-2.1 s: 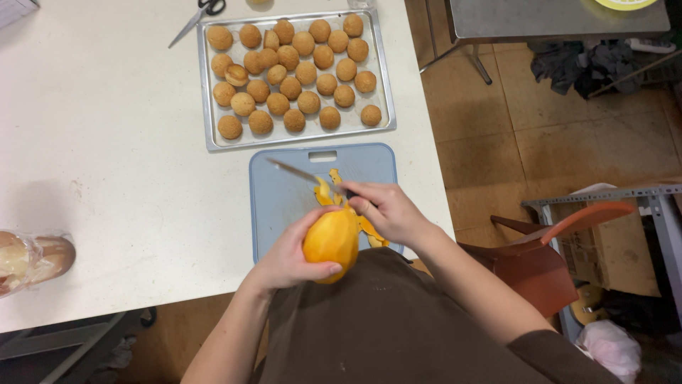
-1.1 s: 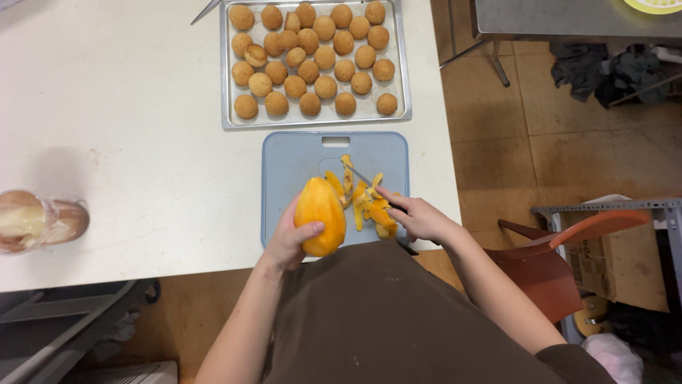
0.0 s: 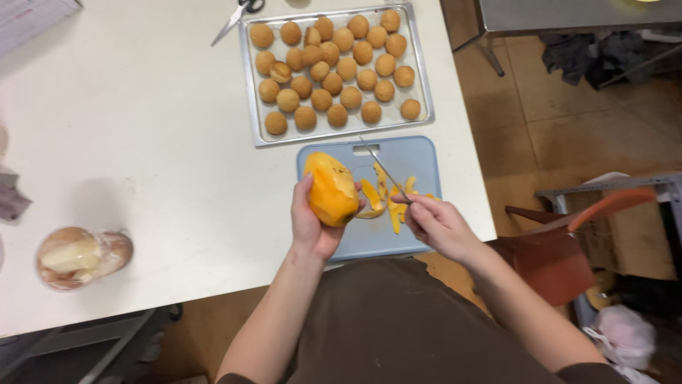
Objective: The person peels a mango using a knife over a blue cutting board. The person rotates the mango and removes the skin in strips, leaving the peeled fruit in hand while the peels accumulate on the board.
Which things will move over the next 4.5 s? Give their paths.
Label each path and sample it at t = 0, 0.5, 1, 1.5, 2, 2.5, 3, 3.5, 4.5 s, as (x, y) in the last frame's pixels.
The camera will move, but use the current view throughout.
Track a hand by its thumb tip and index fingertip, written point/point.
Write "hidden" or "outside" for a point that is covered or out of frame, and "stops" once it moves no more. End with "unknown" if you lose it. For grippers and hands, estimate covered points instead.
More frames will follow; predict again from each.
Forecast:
orange mango: (331, 190) (327, 188) (320, 188) (329, 190) (325, 193) (327, 201) (323, 207) (333, 216) (338, 186)
black-handled knife: (396, 187) (355, 209) (351, 208) (352, 191) (356, 190) (349, 186) (360, 192) (364, 182) (412, 190)
left hand: (307, 175)/(336, 166) (303, 173)/(339, 170) (296, 171)/(329, 167) (309, 173)/(324, 158) (307, 180)/(321, 157) (313, 194)/(325, 164) (308, 199)/(330, 170) (323, 204)/(341, 181) (313, 160)/(350, 166)
right hand: (412, 208)/(392, 197) (370, 230)/(367, 188) (364, 225)/(362, 186) (370, 211)/(364, 176) (373, 208)/(365, 173) (366, 206)/(360, 171) (372, 209)/(368, 176) (378, 203)/(375, 171) (424, 204)/(427, 194)

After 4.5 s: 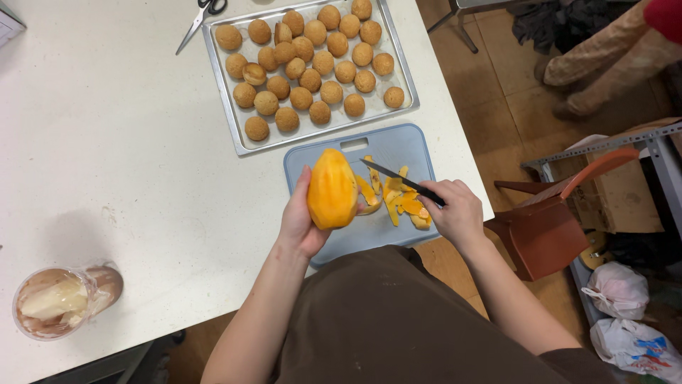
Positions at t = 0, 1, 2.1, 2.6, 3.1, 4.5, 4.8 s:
orange mango: (332, 190) (342, 187) (347, 202) (346, 208) (346, 209) (355, 203) (355, 206)
black-handled knife: (407, 182) (377, 207) (375, 193) (383, 183) (406, 187) (392, 204) (389, 207)
left hand: (304, 166)/(342, 167) (319, 172)/(353, 165) (333, 190)/(344, 164) (332, 201)/(347, 176) (361, 239)/(343, 179) (370, 221)/(346, 180) (369, 220)/(346, 179)
right hand: (420, 196)/(422, 185) (391, 224)/(388, 188) (392, 212)/(388, 181) (398, 201)/(394, 173) (418, 204)/(421, 188) (409, 230)/(407, 198) (400, 229)/(401, 196)

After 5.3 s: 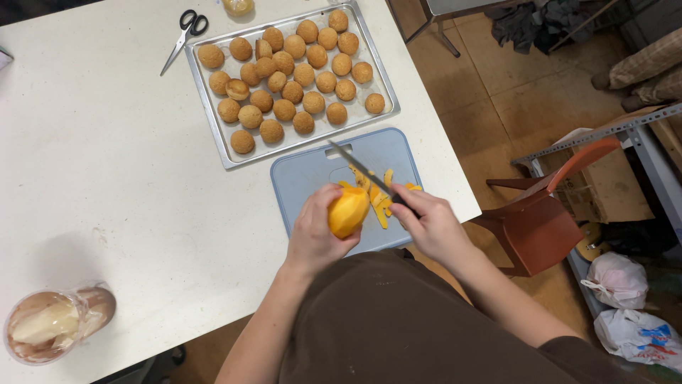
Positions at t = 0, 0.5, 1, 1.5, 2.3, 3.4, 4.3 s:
orange mango: (347, 212) (328, 216) (322, 218) (316, 215) (319, 204) (362, 214) (367, 213)
black-handled knife: (382, 186) (409, 190) (414, 203) (413, 208) (400, 195) (398, 186) (418, 213)
left hand: (358, 226)/(338, 192) (344, 230)/(319, 197) (339, 229)/(310, 197) (338, 229)/(305, 197) (293, 186)/(325, 181) (334, 198)/(371, 192) (340, 200)/(366, 187)
right hand: (392, 209)/(392, 188) (415, 215)/(407, 176) (407, 212)/(398, 188) (408, 218)/(403, 209) (400, 213)/(395, 192) (375, 237)/(382, 195) (440, 238)/(420, 226)

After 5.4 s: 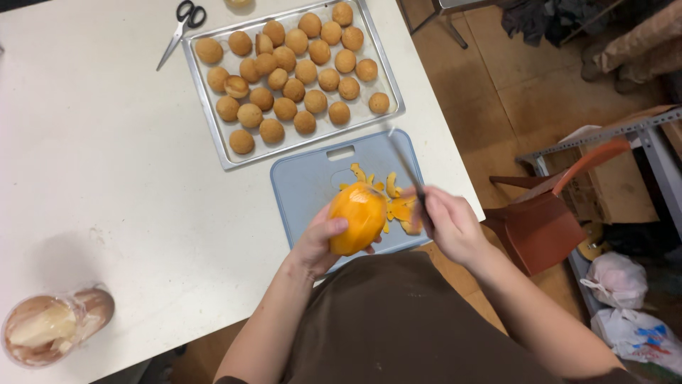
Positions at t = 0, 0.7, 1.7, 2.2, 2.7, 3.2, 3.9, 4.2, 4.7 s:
orange mango: (357, 218) (368, 230) (376, 236) (377, 229) (383, 239) (378, 222) (382, 227) (387, 233) (386, 227)
black-handled knife: (415, 181) (410, 234) (414, 225) (414, 235) (414, 218) (427, 227) (415, 238) (413, 231) (432, 215)
left hand: (344, 221)/(371, 193) (379, 250)/(380, 196) (381, 266)/(393, 211) (386, 260)/(394, 204) (389, 272)/(399, 217) (387, 251)/(383, 202) (392, 254)/(387, 208) (396, 264)/(394, 215) (393, 260)/(392, 210)
right hand: (423, 200)/(404, 193) (428, 252)/(428, 227) (441, 227)/(424, 254) (435, 251)/(427, 231) (427, 234)/(425, 219) (444, 241)/(427, 236) (432, 257)/(437, 233) (429, 249)/(430, 227) (456, 219)/(428, 242)

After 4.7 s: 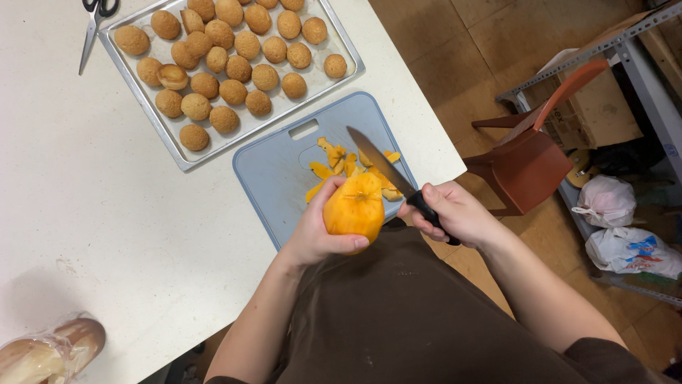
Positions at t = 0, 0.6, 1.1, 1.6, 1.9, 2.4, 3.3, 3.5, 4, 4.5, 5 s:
orange mango: (355, 209) (355, 209) (349, 205) (345, 201) (348, 202) (352, 210) (357, 214) (359, 220) (362, 222) (361, 211) (373, 208)
black-handled knife: (404, 187) (385, 204) (394, 191) (390, 213) (386, 210) (384, 201) (407, 203) (404, 212) (398, 212) (393, 200) (399, 201)
left hand: (365, 242)/(360, 189) (364, 238)/(358, 186) (365, 222)/(349, 185) (358, 223)/(347, 175) (360, 223)/(349, 177) (365, 232)/(355, 184) (363, 243)/(368, 184) (365, 254)/(372, 191) (365, 256)/(373, 197) (368, 240)/(375, 186) (379, 237)/(385, 184)
right hand: (428, 187)/(404, 215) (405, 220)/(405, 200) (410, 194)/(388, 215) (411, 226)/(406, 212) (403, 226)/(405, 207) (398, 217)/(399, 198) (436, 202)/(422, 230) (427, 207)/(418, 235) (422, 206)/(415, 237) (415, 193)/(408, 230) (416, 194)/(411, 234)

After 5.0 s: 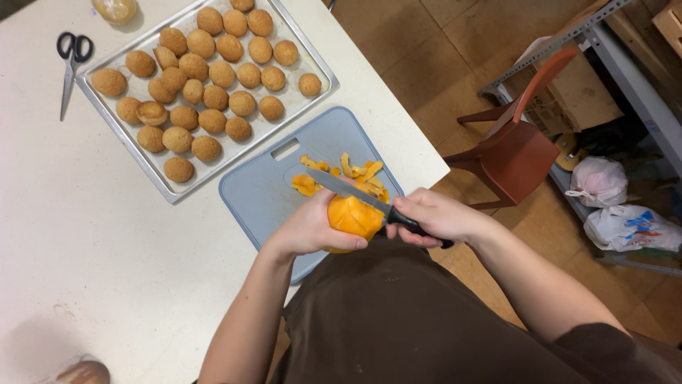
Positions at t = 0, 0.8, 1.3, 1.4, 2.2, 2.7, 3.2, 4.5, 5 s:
orange mango: (355, 217) (354, 196) (349, 198) (345, 196) (339, 218) (335, 217) (344, 209) (345, 205) (355, 213)
black-handled knife: (382, 207) (378, 170) (373, 163) (377, 160) (370, 159) (366, 158) (382, 154) (388, 186) (381, 184)
left hand: (363, 245)/(365, 191) (373, 218)/(343, 180) (369, 221)/(343, 180) (362, 221)/(338, 181) (352, 249)/(341, 188) (352, 233)/(325, 193) (308, 197)/(342, 180) (357, 212)/(334, 171) (368, 229)/(348, 176)
right hand: (397, 198)/(398, 238) (367, 196)/(373, 188) (366, 192)/(369, 188) (367, 188)/(370, 185) (362, 194)/(357, 188) (364, 192)/(358, 188) (366, 200)/(363, 179) (410, 192)/(406, 182) (403, 189)/(395, 186)

